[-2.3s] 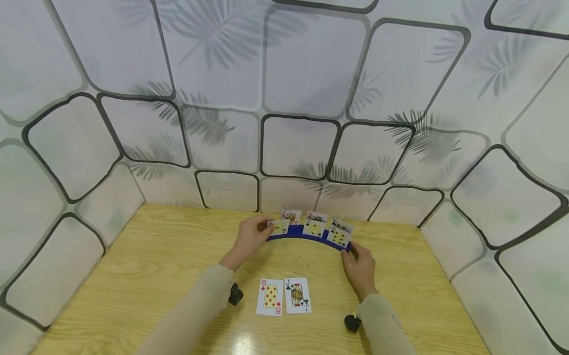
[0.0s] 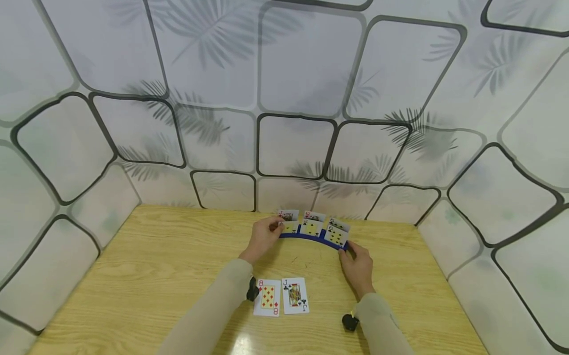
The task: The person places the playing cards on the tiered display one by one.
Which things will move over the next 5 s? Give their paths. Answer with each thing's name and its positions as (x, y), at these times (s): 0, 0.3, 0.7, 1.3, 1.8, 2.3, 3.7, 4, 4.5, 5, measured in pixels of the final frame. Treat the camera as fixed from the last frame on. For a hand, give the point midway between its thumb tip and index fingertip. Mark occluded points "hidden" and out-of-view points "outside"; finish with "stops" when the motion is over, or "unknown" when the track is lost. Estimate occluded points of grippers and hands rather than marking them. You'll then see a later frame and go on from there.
left hand: (285, 225) (285, 224) (282, 223) (270, 233) (262, 249) (261, 275) (260, 294) (259, 294) (259, 293) (256, 281)

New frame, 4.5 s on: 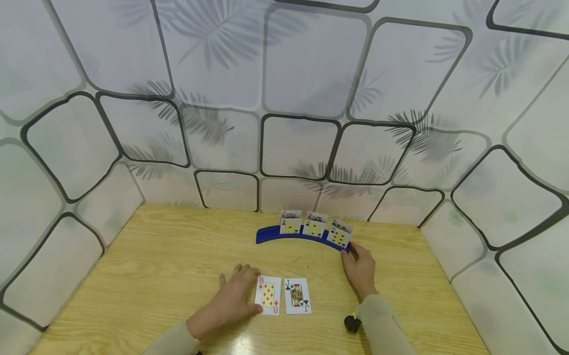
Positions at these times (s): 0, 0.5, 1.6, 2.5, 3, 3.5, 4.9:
eight of diamonds card: (268, 295) (266, 290) (261, 259) (260, 232) (261, 223) (262, 220) (268, 220)
left hand: (262, 292) (259, 281) (254, 255) (253, 229) (254, 220) (257, 217) (263, 218)

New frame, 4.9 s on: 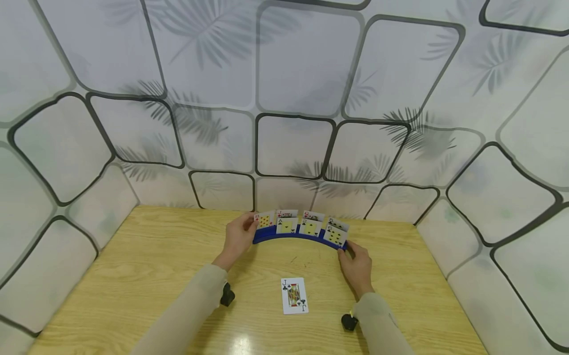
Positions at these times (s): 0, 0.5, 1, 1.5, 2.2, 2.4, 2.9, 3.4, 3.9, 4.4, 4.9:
left hand: (259, 218) (256, 218) (249, 232) (267, 255) (284, 279) (287, 282) (289, 285) (286, 285) stops

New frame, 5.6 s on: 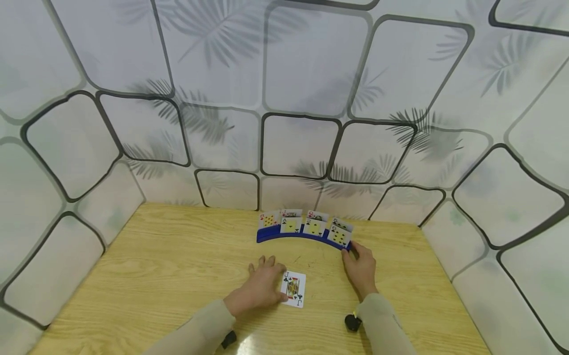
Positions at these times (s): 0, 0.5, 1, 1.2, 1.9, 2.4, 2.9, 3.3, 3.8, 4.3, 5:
jack of clubs card: (293, 289) (293, 290) (293, 289) (293, 287) (293, 279) (287, 267) (279, 253) (274, 243) (270, 234) (270, 230) (269, 228)
left hand: (287, 284) (288, 283) (287, 284) (287, 282) (285, 268) (280, 259) (271, 247) (266, 239) (263, 232) stops

